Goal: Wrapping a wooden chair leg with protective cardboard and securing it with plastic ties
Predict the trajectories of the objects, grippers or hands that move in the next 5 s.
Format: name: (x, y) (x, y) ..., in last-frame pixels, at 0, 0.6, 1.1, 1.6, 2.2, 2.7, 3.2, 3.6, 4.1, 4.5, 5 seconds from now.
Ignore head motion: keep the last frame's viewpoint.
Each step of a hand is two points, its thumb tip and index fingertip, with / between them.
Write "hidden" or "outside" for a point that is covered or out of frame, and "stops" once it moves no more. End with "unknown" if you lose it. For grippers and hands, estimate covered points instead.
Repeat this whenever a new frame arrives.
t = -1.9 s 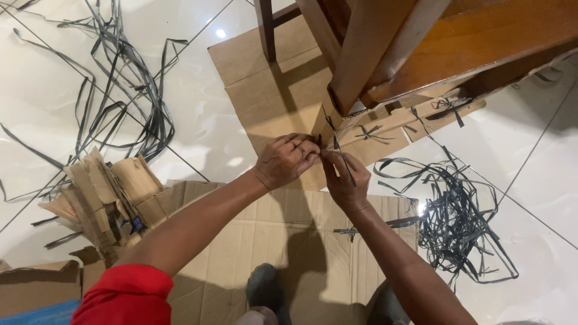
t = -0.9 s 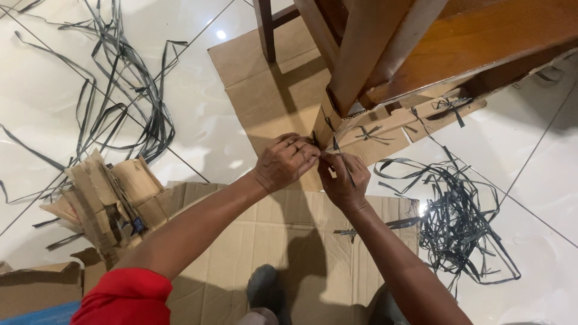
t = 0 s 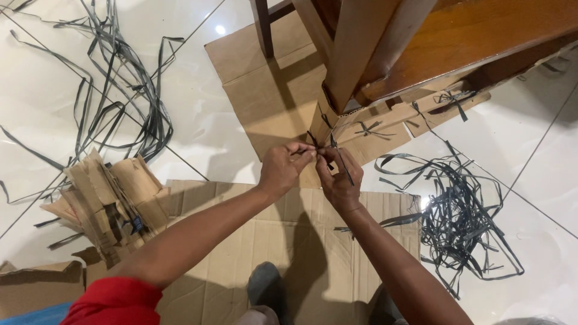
black plastic tie: (315, 148) (316, 147) (319, 151) (321, 153) (328, 158) (340, 140) stops
black plastic tie: hidden hidden hidden hidden hidden hidden (428, 207) (435, 205) (437, 171) (410, 177) (421, 176)
left hand: (313, 151)/(312, 152) (315, 148)/(311, 151) (316, 148)/(308, 143) (315, 148)/(314, 148) (319, 146)/(316, 152) (323, 199)/(325, 198) (329, 204)/(332, 203) (361, 195)/(361, 194) (434, 181)/(451, 154) (389, 172)/(387, 178) (379, 177)/(376, 181)
right hand: (321, 154)/(320, 153) (322, 154)/(320, 153) (331, 155)/(332, 158) (329, 162)/(332, 173) (326, 195)/(335, 196) (448, 193)/(444, 187) (433, 212)/(429, 212) (446, 207)/(441, 206) (440, 178)/(437, 167) (438, 184)/(437, 193) (427, 183)/(428, 197)

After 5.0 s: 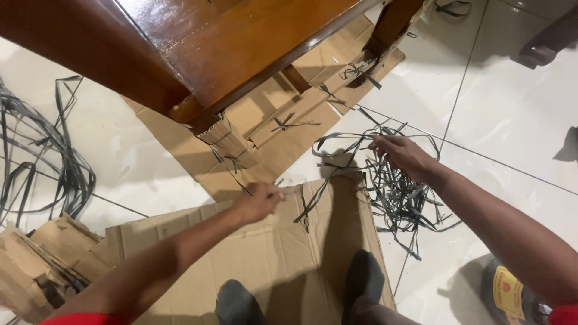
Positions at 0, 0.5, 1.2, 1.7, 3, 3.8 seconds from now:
black plastic tie: (339, 162) (311, 173) (290, 185) (266, 173) (252, 165) (248, 171)
left hand: (298, 174)/(299, 177) (312, 180)/(309, 178) (257, 196)/(253, 206) (249, 179)/(236, 191) (235, 172)/(236, 163) (236, 176)/(240, 177)
right hand: (345, 168)/(350, 182) (317, 170)/(327, 187) (330, 181)/(326, 177) (284, 175)/(286, 182) (262, 164)/(251, 163) (267, 175)/(266, 175)

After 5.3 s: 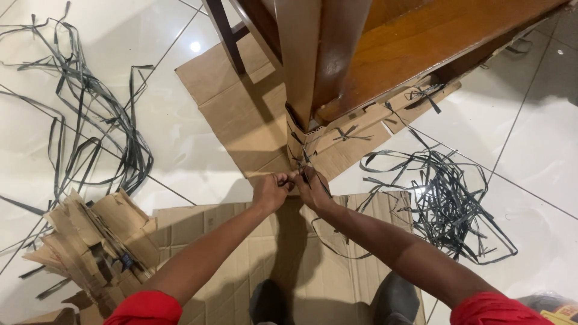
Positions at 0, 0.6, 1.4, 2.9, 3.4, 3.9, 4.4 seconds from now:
left hand: (289, 184)/(286, 188) (289, 182)/(293, 182) (288, 168)/(289, 174) (283, 179)/(282, 175) (275, 184)/(273, 188) (285, 175)/(284, 177) (284, 172)/(286, 176)
right hand: (293, 172)/(297, 179) (298, 181)/(301, 179) (300, 175)/(305, 180) (310, 181)/(308, 177) (310, 181)/(311, 177) (317, 176)/(314, 173) (317, 179)/(309, 174)

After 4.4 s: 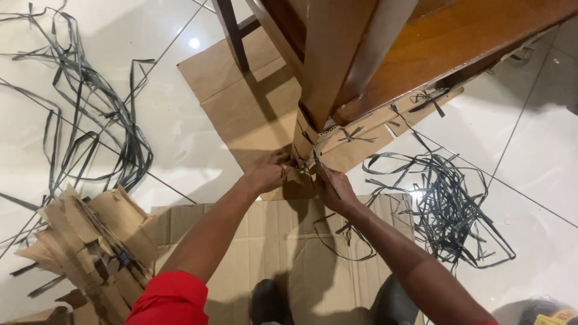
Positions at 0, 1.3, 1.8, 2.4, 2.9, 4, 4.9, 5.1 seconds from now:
right hand: (320, 177)/(313, 172) (298, 170)/(299, 170) (300, 172)/(300, 168) (300, 170)/(302, 172) (298, 175)/(299, 170) (296, 170)/(298, 167) (301, 176)/(299, 180) (304, 180)/(303, 185)

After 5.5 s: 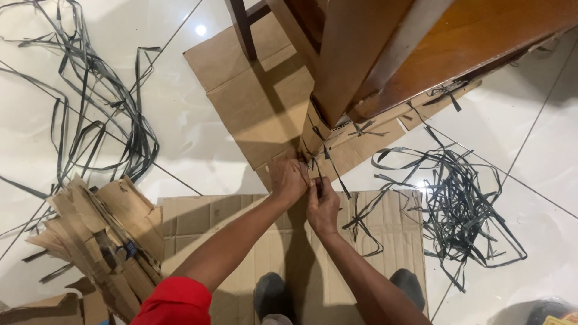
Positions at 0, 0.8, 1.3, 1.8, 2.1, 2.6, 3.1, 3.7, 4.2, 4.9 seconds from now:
wooden chair: (396, 52) (396, 52) (396, 52) (396, 52) (396, 52) outside outside outside outside outside
black plastic tie: (314, 166) (325, 176) (325, 176) (325, 176) (325, 176) (325, 176) hidden hidden hidden hidden
flat brown cardboard sheet: (285, 96) (285, 96) (285, 96) (285, 96) (285, 96) (285, 96) (318, 111) (298, 119) (296, 125) (312, 116)
left hand: (305, 167)/(301, 169) (290, 123)/(294, 121) (300, 98)/(309, 90) outside outside outside outside (190, 11)/(101, 1) (189, 15)/(155, 23) (240, 63)/(204, 57)
right hand: (314, 181)/(310, 186) (384, 141)/(375, 147) (504, 59)/(469, 53) (426, 110)/(425, 86) (447, 73)/(444, 77) (432, 84)/(426, 71) (486, 37)/(450, 50) outside/(456, 19) (403, 82)/(470, 55) (446, 29)/(489, 5)

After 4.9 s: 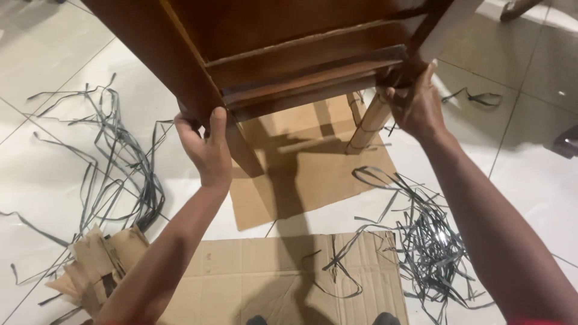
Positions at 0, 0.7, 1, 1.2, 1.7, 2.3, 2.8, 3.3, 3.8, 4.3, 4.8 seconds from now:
wooden chair: (303, 54) (309, 59) (315, 63) (315, 72) (238, 99) stops
flat brown cardboard sheet: (305, 153) (322, 152) (302, 119) stops
folded cardboard strip: (93, 262) (93, 262) (93, 262) (93, 262) (93, 262) (93, 262) (93, 262) outside outside outside outside
left hand: (220, 110)/(200, 106) (316, 152)/(304, 152) (329, 157)/(311, 145) (324, 174)/(312, 163) (294, 216)/(296, 208) (233, 254)/(231, 246) (150, 310)/(143, 302) (111, 318)/(89, 317) (94, 320)/(90, 324) (45, 319)/outside (87, 285)/(54, 290)
right hand: (384, 82)/(410, 64) (429, 53)/(449, 22) (440, 68)/(462, 43) (420, 109)/(416, 113) (399, 200)/(394, 194) (298, 221)/(296, 213) (214, 261)/(209, 257) (225, 258)/(219, 255) (224, 252)/(223, 252) (232, 244)/(233, 242) (220, 240)/(221, 236)

